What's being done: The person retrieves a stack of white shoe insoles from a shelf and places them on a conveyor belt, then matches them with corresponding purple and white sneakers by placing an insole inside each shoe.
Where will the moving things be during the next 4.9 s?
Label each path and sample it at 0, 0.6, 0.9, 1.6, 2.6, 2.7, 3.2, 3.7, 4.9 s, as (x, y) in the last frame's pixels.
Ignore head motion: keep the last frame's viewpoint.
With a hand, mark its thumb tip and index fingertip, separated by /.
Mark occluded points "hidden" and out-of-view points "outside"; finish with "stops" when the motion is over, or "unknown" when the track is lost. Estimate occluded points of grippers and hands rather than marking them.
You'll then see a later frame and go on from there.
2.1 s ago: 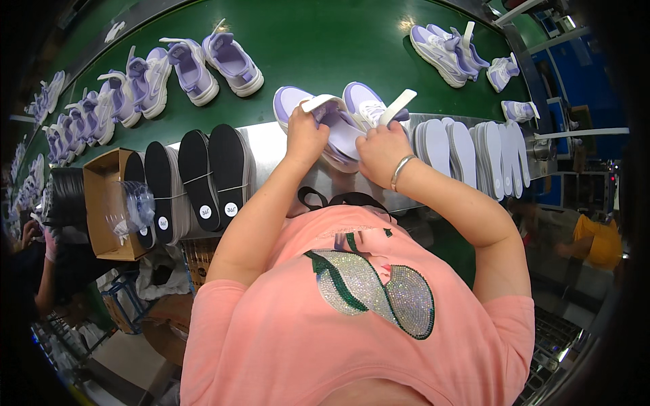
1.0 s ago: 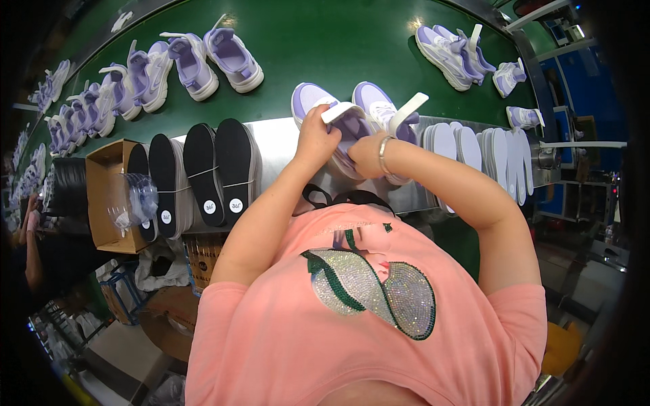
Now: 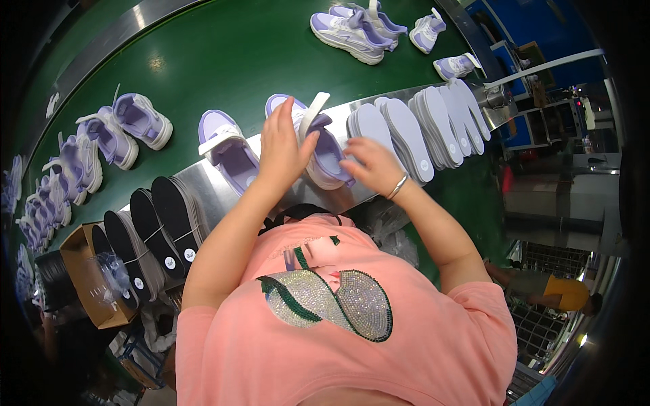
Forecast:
purple and white sneaker: (227, 150) (227, 150) (227, 150) (227, 150) (227, 150) (227, 150) (227, 150) (227, 150) (244, 142)
purple and white sneaker: (311, 144) (318, 142) (321, 145) (322, 140) (329, 136) (330, 135) (335, 139) (305, 142) (293, 129)
white insole: (408, 137) (406, 130) (353, 168) (336, 144) (347, 147) (347, 147) (352, 155) hidden hidden
left hand: (310, 131)/(293, 102) (314, 114)/(300, 110) (322, 122)/(311, 117) (321, 120)/(310, 116) (326, 118)/(315, 116) (325, 115)/(316, 113) (319, 107)/(326, 117) (374, 137)/(353, 102) (305, 162)/(271, 130)
right hand: (347, 165)/(348, 153) (407, 134)/(408, 139) (341, 166)/(349, 161) (343, 158)/(346, 156) (362, 173)/(365, 167) (363, 173)/(365, 166) (340, 121)/(335, 114) (377, 129)/(380, 133) (318, 194)/(313, 180)

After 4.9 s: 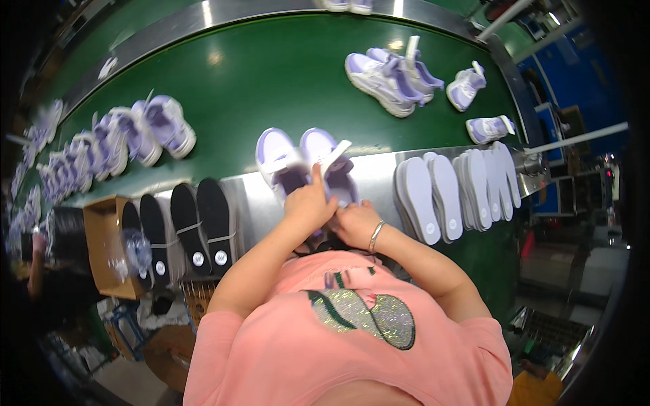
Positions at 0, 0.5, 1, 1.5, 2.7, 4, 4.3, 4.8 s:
purple and white sneaker: (283, 170) (216, 92) (215, 104) stops
purple and white sneaker: (329, 167) (256, 98) stops
purple and white sneaker: (380, 84) (379, 81) (372, 81) (334, 165) (347, 179) (351, 177) (353, 177) (363, 178)
purple and white sneaker: (410, 73) (410, 73) (405, 73) (376, 156) (410, 172) stops
white insole: (420, 198) (420, 198) (420, 198) (420, 198) (379, 205) hidden hidden (374, 192)
left hand: (334, 200)/(310, 165) (247, 113)/(232, 92) (304, 186)/(297, 170) (339, 176)/(318, 149) (345, 169)/(339, 151) (350, 180)/(343, 166) (353, 180)/(347, 165) (361, 177)/(353, 163)
right hand: (340, 231)/(338, 216) (400, 116)/(403, 98) (393, 107)/(397, 97) (357, 215)/(361, 202) (389, 221)/(392, 222) (365, 207)/(359, 201) (369, 204)/(365, 197) (382, 221)/(380, 212)

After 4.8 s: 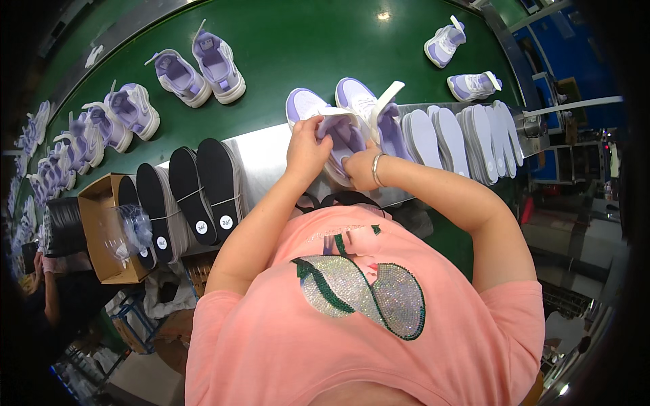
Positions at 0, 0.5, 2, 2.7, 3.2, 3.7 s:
purple and white sneaker: (329, 135) (337, 143) (329, 134) (342, 117) stops
purple and white sneaker: (373, 119) (373, 119) (373, 119) (404, 127) (400, 130) (399, 131)
white insole: (344, 149) (352, 163) (342, 146) (346, 132) stops
white insole: (453, 139) (453, 139) (453, 139) (460, 137) (473, 157) (413, 141)
left hand: (328, 134)/(320, 120) (327, 112)/(335, 121) (104, 233)/(92, 235) (406, 119)/(395, 97) (394, 105)/(381, 101) (394, 112)/(383, 107)
right hand: (356, 180)/(355, 171) (344, 123)/(337, 113) (358, 188)/(347, 171) (455, 138)/(464, 131) (469, 143)/(464, 151) (422, 166)/(428, 147)

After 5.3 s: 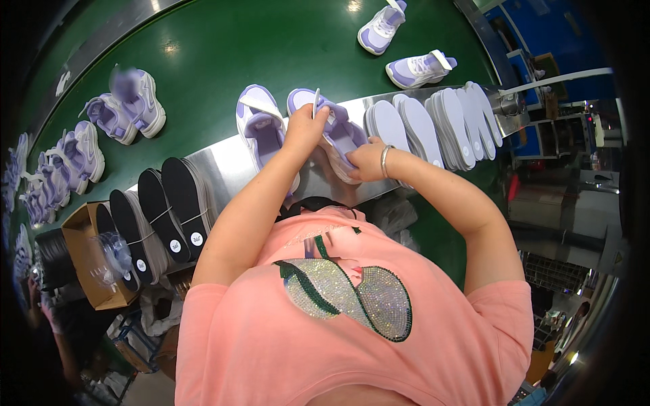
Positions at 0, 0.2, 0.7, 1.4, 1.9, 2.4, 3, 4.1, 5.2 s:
purple and white sneaker: (263, 132) (263, 132) (263, 132) (263, 132) (277, 123) (259, 112) (228, 59) (228, 59) hidden
purple and white sneaker: (331, 134) (334, 134) (334, 131) (339, 133) (337, 131) (304, 123) (273, 55) (273, 55) hidden
purple and white sneaker: (381, 28) (381, 28) (381, 28) (381, 28) (381, 28) (381, 28) (381, 28) (352, 124) hidden
purple and white sneaker: (418, 70) (418, 70) (418, 70) (418, 70) (418, 70) (418, 70) (403, 81) (301, 142) hidden
white insole: (345, 145) (347, 144) (347, 133) (355, 146) (355, 142) (321, 138) hidden hidden hidden
left hand: (326, 109)/(321, 114) (330, 108)/(323, 111) (333, 111)/(326, 111) (340, 110)/(329, 112) (343, 127)/(331, 102) (293, 126)/(271, 87) (296, 139)/(291, 124) (302, 159)/(289, 138) (491, 172)/(493, 151)
right hand: (356, 174)/(358, 169) (358, 177)/(363, 171) (352, 153)/(351, 154) (372, 160)/(366, 156) (354, 179)/(350, 167) (344, 149)/(336, 134) (431, 69)/(424, 62) (318, 153)/(322, 148) (357, 329)/(355, 323)

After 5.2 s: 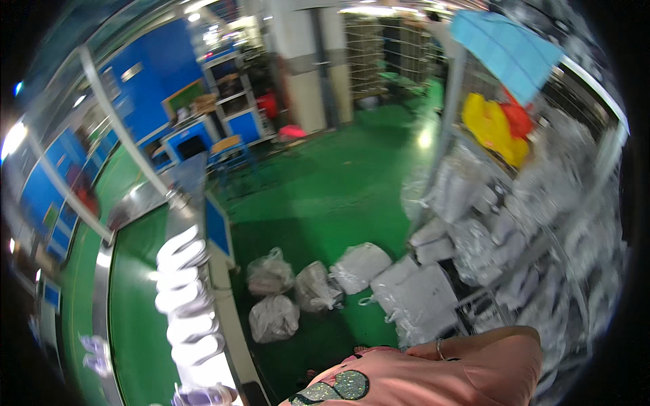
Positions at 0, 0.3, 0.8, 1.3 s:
left hand: (181, 297)/(168, 292) (198, 254)/(187, 247) (287, 293)/(287, 284) (396, 311)/(401, 302)
right hand: (405, 368)/(399, 368) (407, 390)/(399, 390) (376, 383)/(377, 384) (587, 271)/(592, 260)

